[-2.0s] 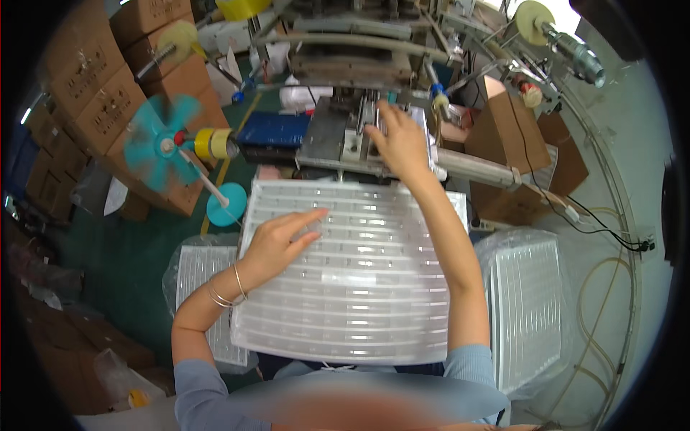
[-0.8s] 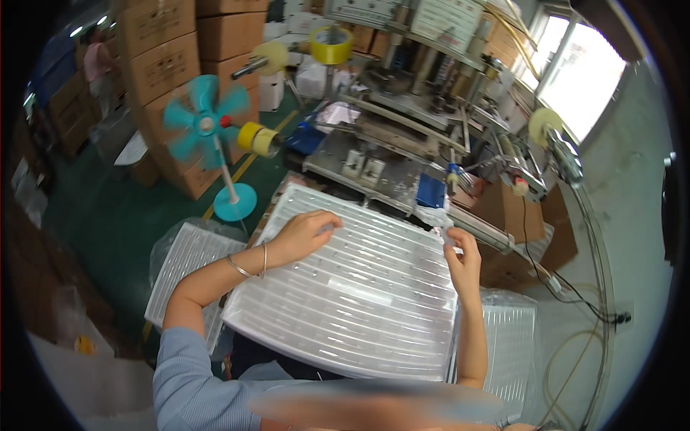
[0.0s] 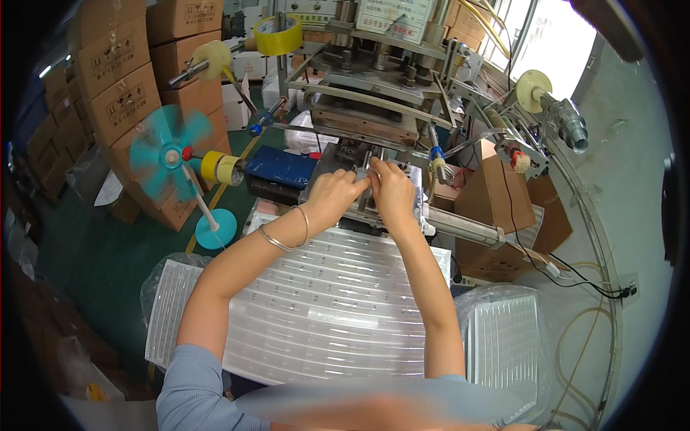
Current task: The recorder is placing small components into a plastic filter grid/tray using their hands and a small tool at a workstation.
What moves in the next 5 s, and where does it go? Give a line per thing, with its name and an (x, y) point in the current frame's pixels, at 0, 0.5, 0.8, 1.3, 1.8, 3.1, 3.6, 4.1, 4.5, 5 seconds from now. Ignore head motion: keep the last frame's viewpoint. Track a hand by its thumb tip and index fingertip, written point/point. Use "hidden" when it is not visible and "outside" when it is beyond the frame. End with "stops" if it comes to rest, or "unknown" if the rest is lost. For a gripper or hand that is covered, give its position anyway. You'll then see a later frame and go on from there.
small clear plastic tube: (360, 176) (322, 254) (311, 284) (303, 294) (336, 307) hidden hidden hidden hidden hidden
small clear plastic tube: (373, 166) (368, 173) (368, 173) (368, 173) (368, 173) (368, 173) (357, 213) (272, 284) (263, 299) (253, 312)
small clear plastic tube: hidden hidden hidden hidden (380, 307) (446, 262) (374, 174) (371, 166) stops
left hand: (348, 193)/(362, 184) (322, 261)/(328, 245) (311, 293)/(319, 280) (305, 304)/(311, 288) (323, 318)/(329, 309) (363, 254)/(371, 237) (353, 224)/(359, 209) (280, 289)/(281, 276) (269, 305)/(268, 291) (259, 320)/(258, 305)
right hand: (373, 172)/(373, 164) (403, 202)/(407, 187) (550, 148)/(578, 136) (530, 138)/(546, 124) (393, 313)/(377, 305) (442, 272)/(443, 256) (374, 187)/(376, 173) (402, 205)/(405, 193) (559, 126)/(572, 109) (550, 123)/(567, 106)

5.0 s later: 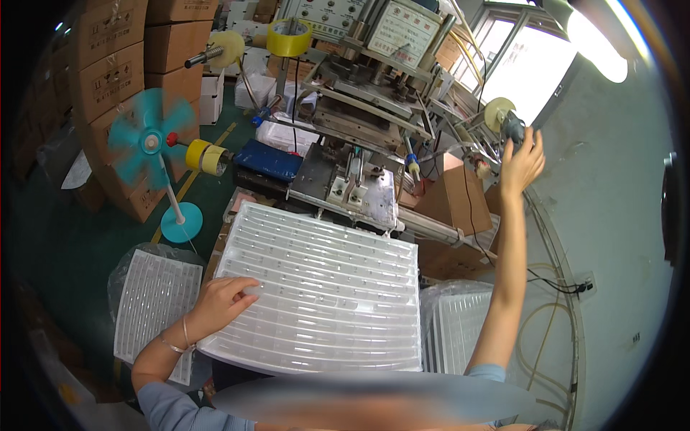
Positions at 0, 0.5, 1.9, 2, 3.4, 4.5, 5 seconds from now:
small clear plastic tube: (253, 290) (212, 273) hidden hidden hidden hidden hidden
small clear plastic tube: (355, 167) (355, 167) (352, 169) (338, 200) (300, 253) hidden hidden
small clear plastic tube: hidden hidden (376, 187) (363, 172) hidden (330, 257) (370, 295)
small clear plastic tube: hidden hidden hidden hidden (411, 261) (357, 169) (358, 171)
left hand: (253, 300)/(253, 286) (200, 262)/(213, 261) (355, 190)/(355, 175) (342, 210)/(344, 194) (301, 264)/(305, 255) (329, 266)/(339, 254) (367, 305)/(370, 293)
right hand: (512, 140)/(528, 128) (405, 248)/(404, 239) (375, 196)/(378, 183) (360, 180)/(365, 168) (402, 269)/(404, 264) (354, 175)/(358, 168) (422, 266)/(420, 256)

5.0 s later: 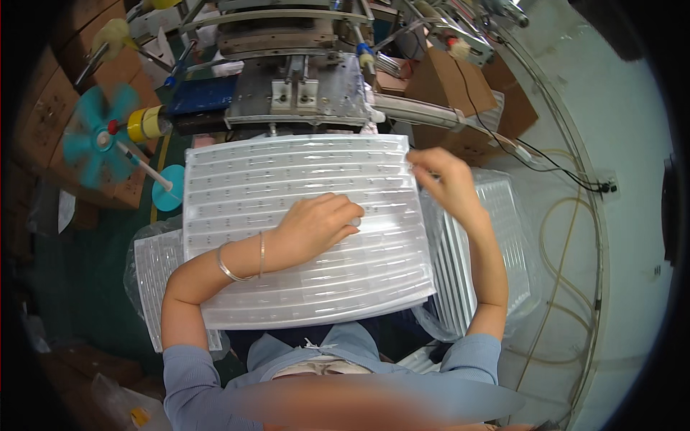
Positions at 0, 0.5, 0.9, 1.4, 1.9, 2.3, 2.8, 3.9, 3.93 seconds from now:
small clear plastic tube: (355, 221) (375, 227) hidden hidden hidden hidden hidden hidden hidden
small clear plastic tube: (295, 69) (295, 69) (295, 69) (295, 69) (305, 58) (145, 198) (188, 248) hidden hidden
small clear plastic tube: hidden (434, 209) (443, 182) (444, 161) (368, 97) (309, 60) (300, 64) stops
small clear plastic tube: hidden hidden hidden hidden hidden hidden hidden (231, 247) (245, 244)
left hand: (354, 234)/(355, 219) (355, 237)/(369, 225) (388, 235)/(397, 226) (367, 193)/(370, 174) (322, 83)/(313, 70) (140, 185)/(147, 185) (197, 243)/(201, 242) (202, 248)/(192, 232) (202, 249)/(193, 236)
right hand: (417, 171)/(412, 159) (424, 214)/(424, 206) (440, 186)/(443, 178) (449, 172)/(448, 160) (374, 110)/(373, 93) (312, 62)/(314, 56) (319, 88)/(326, 67) (231, 259)/(218, 244) (240, 251)/(230, 236)

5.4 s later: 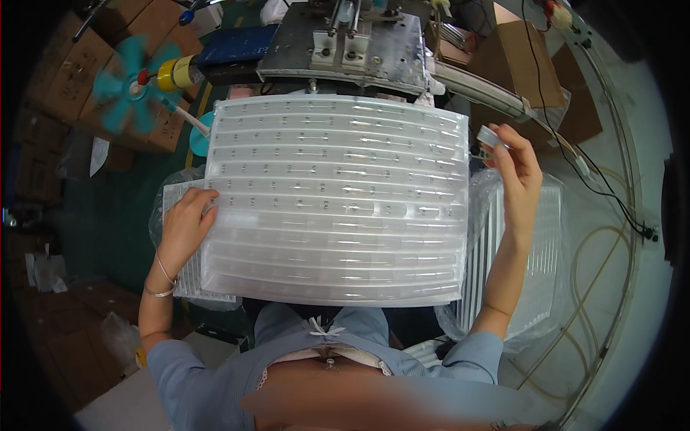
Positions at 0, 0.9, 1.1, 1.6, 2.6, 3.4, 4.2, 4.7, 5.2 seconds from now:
small clear plastic tube: (345, 14) (345, 14) (345, 14) (354, 17) (225, 158) hidden hidden hidden hidden
small clear plastic tube: (488, 137) (485, 153) (488, 149) (448, 78) (354, 14) hidden hidden hidden hidden
left hand: (214, 209)/(215, 198) (226, 210)/(236, 194) (215, 186)/(226, 168) (379, 50)/(369, 24) (223, 172)/(225, 168) (201, 174)/(214, 158) (257, 176)/(284, 160) (258, 193)/(282, 182) (319, 177)/(348, 161)
right hand: (498, 148)/(496, 132) (497, 163)/(495, 146) (499, 159)/(497, 142) (451, 94)/(452, 75) (350, 15)/(358, 9) (554, 316)/(558, 313) (431, 392)/(432, 394) (391, 393)/(393, 395) (388, 399)/(392, 396)

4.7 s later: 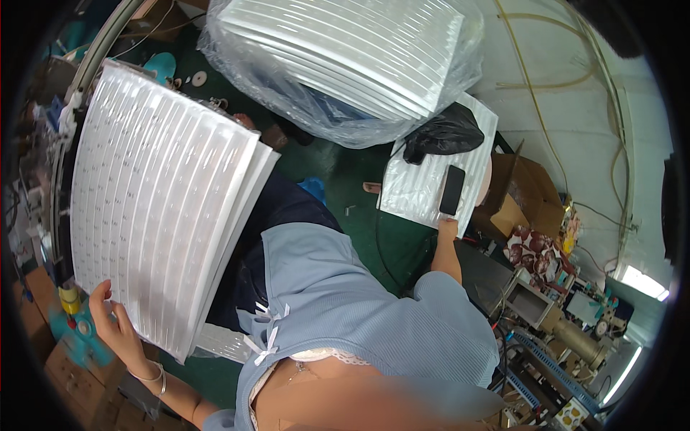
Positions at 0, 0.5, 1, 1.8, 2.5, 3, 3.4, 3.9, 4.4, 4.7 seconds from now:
small clear plastic tube: hidden hidden (18, 181) (111, 340) (121, 318) (129, 317) hidden hidden hidden hidden
small clear plastic tube: hidden hidden hidden hidden hidden hidden (144, 345) (36, 206) hidden hidden
left hand: (111, 306)/(104, 285) (96, 260)/(85, 233) (31, 165)/(30, 169) (117, 341)/(107, 342) (133, 324)/(121, 319) (137, 321)/(127, 316) (108, 340)/(104, 332) (63, 269)/(49, 264) unknown
right hand: (441, 221)/(446, 220) (451, 224)/(451, 217) (495, 100)/(503, 92) unknown

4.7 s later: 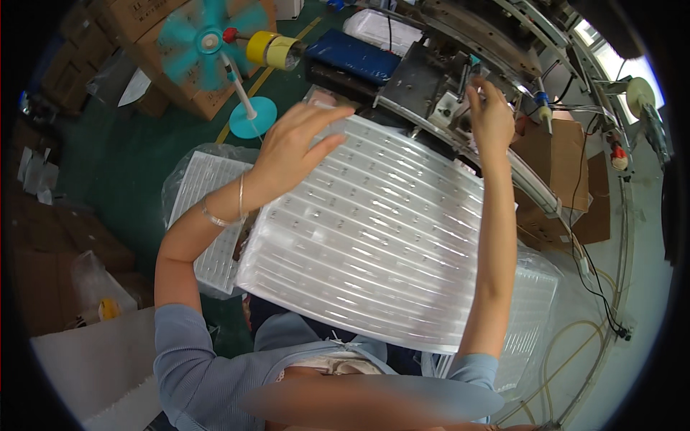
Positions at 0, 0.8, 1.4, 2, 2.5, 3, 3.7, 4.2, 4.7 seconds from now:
small clear plastic tube: (339, 122) (333, 245) hidden hidden hidden hidden hidden hidden hidden
small clear plastic tube: (474, 85) (465, 98) (430, 103) (387, 111) (328, 199) (354, 250) hidden hidden hidden
small clear plastic tube: hidden (459, 220) (515, 198) (469, 83) (475, 95) (475, 95) hidden hidden (453, 66)
small clear plastic tube: hidden hidden hidden hidden (357, 248) (437, 259) (478, 268) (489, 227) (492, 146)
left hand: (342, 143)/(342, 121) (322, 246)/(330, 235) (407, 132)/(412, 113) (377, 121)/(391, 98) (322, 210)/(326, 186) (346, 252)/(353, 233) (300, 205)/(303, 186) (316, 183)/(326, 161) (449, 92)/(450, 67)
right hand: (472, 90)/(479, 81) (447, 209)/(459, 203) (504, 202)/(512, 189) (461, 85)/(465, 80) (355, 262)/(355, 246) (419, 265)/(433, 252) (474, 270)/(481, 256) (482, 229)/(484, 216) (480, 151)/(489, 140)

